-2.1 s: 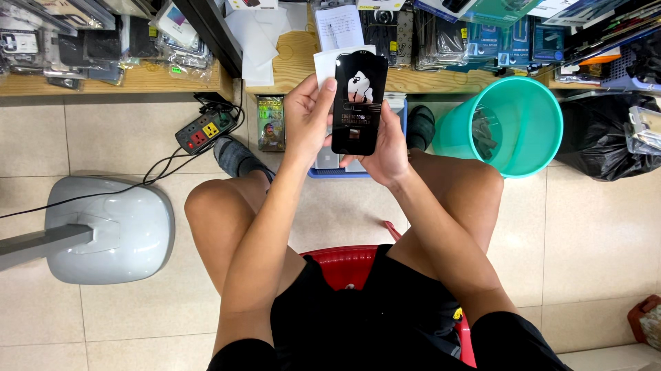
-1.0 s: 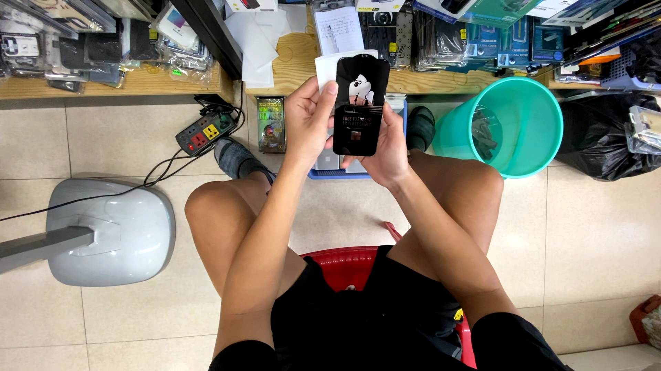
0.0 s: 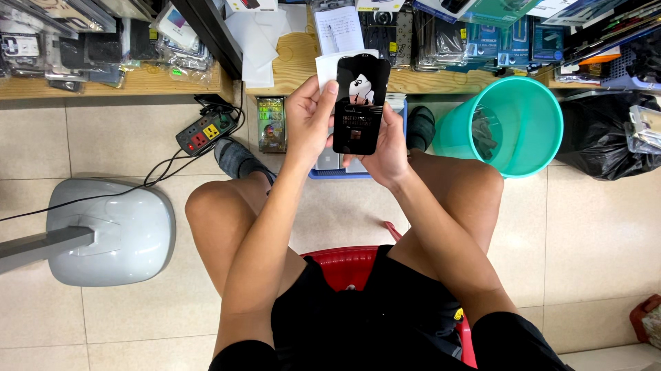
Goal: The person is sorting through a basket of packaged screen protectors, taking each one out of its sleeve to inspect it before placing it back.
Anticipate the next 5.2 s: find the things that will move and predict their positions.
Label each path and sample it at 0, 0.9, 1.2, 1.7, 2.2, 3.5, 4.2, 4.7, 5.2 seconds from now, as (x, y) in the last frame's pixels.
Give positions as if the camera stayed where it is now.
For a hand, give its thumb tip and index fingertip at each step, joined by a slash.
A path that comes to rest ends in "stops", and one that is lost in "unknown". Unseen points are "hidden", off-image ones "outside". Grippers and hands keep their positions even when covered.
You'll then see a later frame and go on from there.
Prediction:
black screen protector with gorilla logo: (360, 105) (359, 106) (359, 105) (355, 84) (359, 78) (353, 81) stops
left hand: (335, 84)/(343, 81) (334, 82)/(343, 77) (334, 82)/(343, 77) (312, 80)/(330, 85) (347, 84)/(356, 83) (328, 83)/(336, 80) stops
right hand: (386, 101)/(343, 99) (387, 98)/(339, 107) (386, 98)/(337, 109) (364, 116)/(362, 93) (344, 117)/(370, 77) (378, 103)/(383, 76) stops

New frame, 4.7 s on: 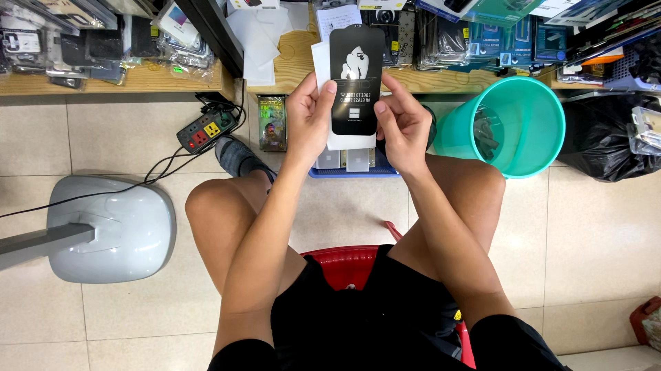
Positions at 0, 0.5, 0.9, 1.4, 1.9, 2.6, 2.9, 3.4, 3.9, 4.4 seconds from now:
black screen protector with gorilla logo: (355, 81) (356, 81) (356, 81) (354, 82) (371, 87) (446, 77) (455, 72) (426, 81) (417, 95) hidden
white translucent sleeve: (337, 97) (336, 96) (337, 97) (335, 97) (349, 107) (357, 117) (364, 128) (367, 146) (367, 150) (363, 130)
left hand: (329, 82)/(338, 80) (332, 80)/(341, 78) (331, 80)/(340, 79) (330, 82)/(338, 75) (360, 101)/(357, 88) (360, 103)/(358, 117) (368, 115)/(354, 132) (377, 128)/(370, 142) (378, 129)/(377, 141) (366, 108)/(368, 116)
right hand: (379, 105)/(385, 78) (379, 104)/(385, 77) (379, 105)/(385, 78) (377, 106)/(383, 78) (351, 113)/(389, 77) (478, 76)/(438, 63) (494, 73)/(445, 58) (459, 77)/(422, 60) (477, 78)/(457, 44) (420, 86)/(376, 89)

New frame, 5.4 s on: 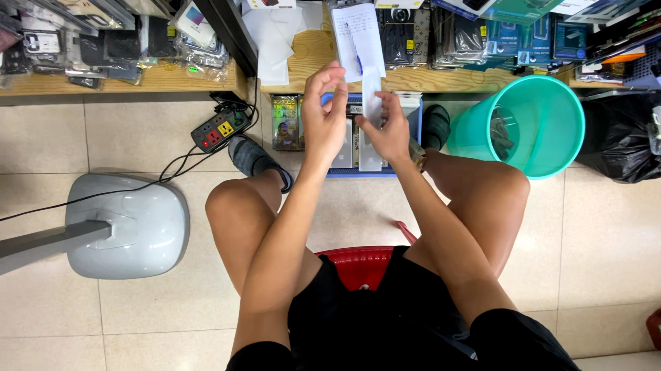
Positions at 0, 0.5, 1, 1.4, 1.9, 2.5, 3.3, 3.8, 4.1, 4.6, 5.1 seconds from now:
white translucent sleeve: (372, 111) (374, 142) (371, 136) (376, 139) hidden hidden (384, 154) stops
white translucent sleeve: (344, 151) (344, 151) (344, 151) (344, 151) (344, 151) (343, 131) (342, 100) (353, 112) (352, 112) (350, 108) (346, 112)
left hand: (343, 84)/(345, 75) (331, 88)/(347, 88) (342, 105)/(356, 107) (356, 110)/(361, 101) (360, 105)/(368, 101) (366, 105)/(367, 97) (366, 76)/(307, 53) (357, 72)/(333, 61) (363, 78)/(327, 58) (387, 108)/(366, 59) (369, 129)/(389, 74)
right hand: (359, 118)/(376, 97) (366, 156)/(382, 147) (360, 155)/(376, 142) (361, 140)/(363, 135) (348, 139)/(349, 132) (338, 123)/(338, 114) (359, 133)/(368, 131) (362, 158)/(365, 126) (360, 150)/(364, 125) (409, 87)/(392, 93) (396, 93)/(391, 98)

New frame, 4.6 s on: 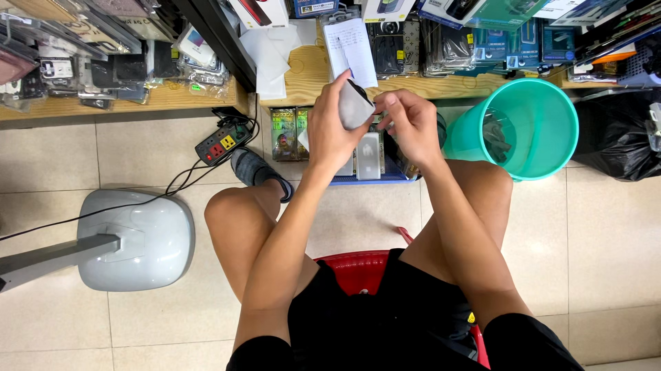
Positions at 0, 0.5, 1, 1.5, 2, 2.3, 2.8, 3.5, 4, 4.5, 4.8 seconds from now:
black screen protector with gorilla logo: (360, 92) (365, 98) (369, 103) (369, 104) (379, 100) (388, 97) (401, 89) (406, 76) (361, 98) stops
white translucent sleeve: (337, 118) (334, 122) (329, 123) (328, 124) (340, 123) (355, 128) (360, 127) (337, 110) stops
left hand: (372, 117)/(348, 72) (358, 138)/(371, 85) (353, 138)/(367, 84) (353, 138)/(368, 85) (364, 138)/(364, 81) (385, 141)/(376, 85) (388, 144)/(377, 89) (332, 91)/(319, 72) (333, 87)/(341, 87) stops
right hand: (389, 96)/(375, 103) (379, 103)/(375, 107) (373, 112)/(379, 113) (371, 113)/(374, 115) (412, 88)/(409, 94) (373, 128)/(377, 84) (376, 121)/(380, 82) (428, 87)/(402, 57) (387, 98)/(344, 110) (385, 102)/(347, 112) (386, 104)/(347, 113)

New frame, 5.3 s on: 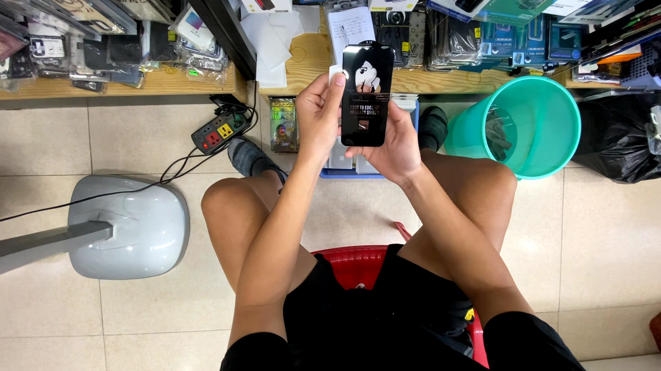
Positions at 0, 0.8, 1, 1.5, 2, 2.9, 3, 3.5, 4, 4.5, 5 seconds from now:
black screen protector with gorilla logo: (366, 95) (368, 94) (367, 96) (368, 96) (369, 96) (366, 95) (366, 95) (371, 94) (361, 87) (354, 87) (356, 90)
left hand: (339, 83)/(347, 81) (339, 85)/(347, 82) (340, 83)/(348, 81) (342, 83)/(349, 82) (341, 82)/(350, 81) (340, 83)/(348, 82) (340, 84)/(347, 83) (330, 75)/(346, 75) (328, 78)/(343, 58) stops
right hand: (395, 99)/(352, 109) (396, 100)/(355, 111) (396, 100)/(355, 111) (397, 102)/(356, 109) (397, 101)/(356, 110) (394, 101)/(353, 110) (394, 101)/(353, 111) (396, 103)/(353, 99) (351, 116)/(368, 80) (379, 102)/(382, 77) (378, 104)/(383, 81)

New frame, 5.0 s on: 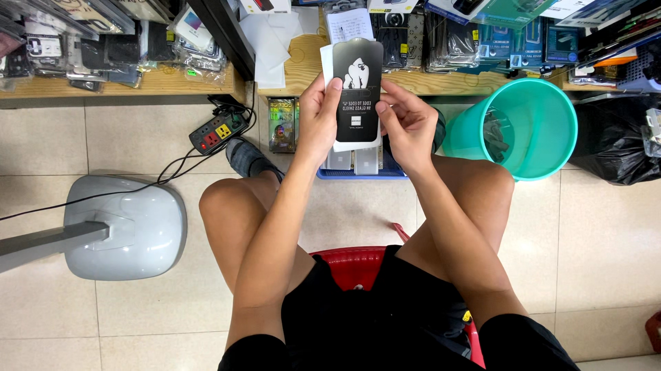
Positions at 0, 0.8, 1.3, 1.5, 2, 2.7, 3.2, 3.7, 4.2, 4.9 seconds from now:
black screen protector with gorilla logo: (356, 91) (357, 91) (357, 91) (357, 93) (363, 97) (365, 100) (365, 98) (377, 93) (447, 59) (432, 65)
white translucent sleeve: (339, 98) (338, 98) (339, 98) (338, 99) (341, 102) (343, 104) (341, 102) (344, 108) (357, 115) (366, 140)
left hand: (340, 80)/(349, 59) (339, 75)/(353, 69) (340, 75)/(354, 69) (340, 75)/(356, 72) (346, 78)/(362, 75) (347, 83)/(359, 76) (347, 83)/(357, 76) (363, 97)/(350, 86) (363, 96)/(359, 113) (386, 123)/(389, 122)
right hand: (378, 105)/(384, 83) (378, 107)/(383, 86) (378, 106)/(382, 85) (379, 106)/(377, 88) (385, 107)/(377, 82) (368, 112)/(402, 63) (369, 109)/(399, 64) (353, 118)/(401, 64) (469, 71)/(453, 37) (456, 76)/(424, 42)

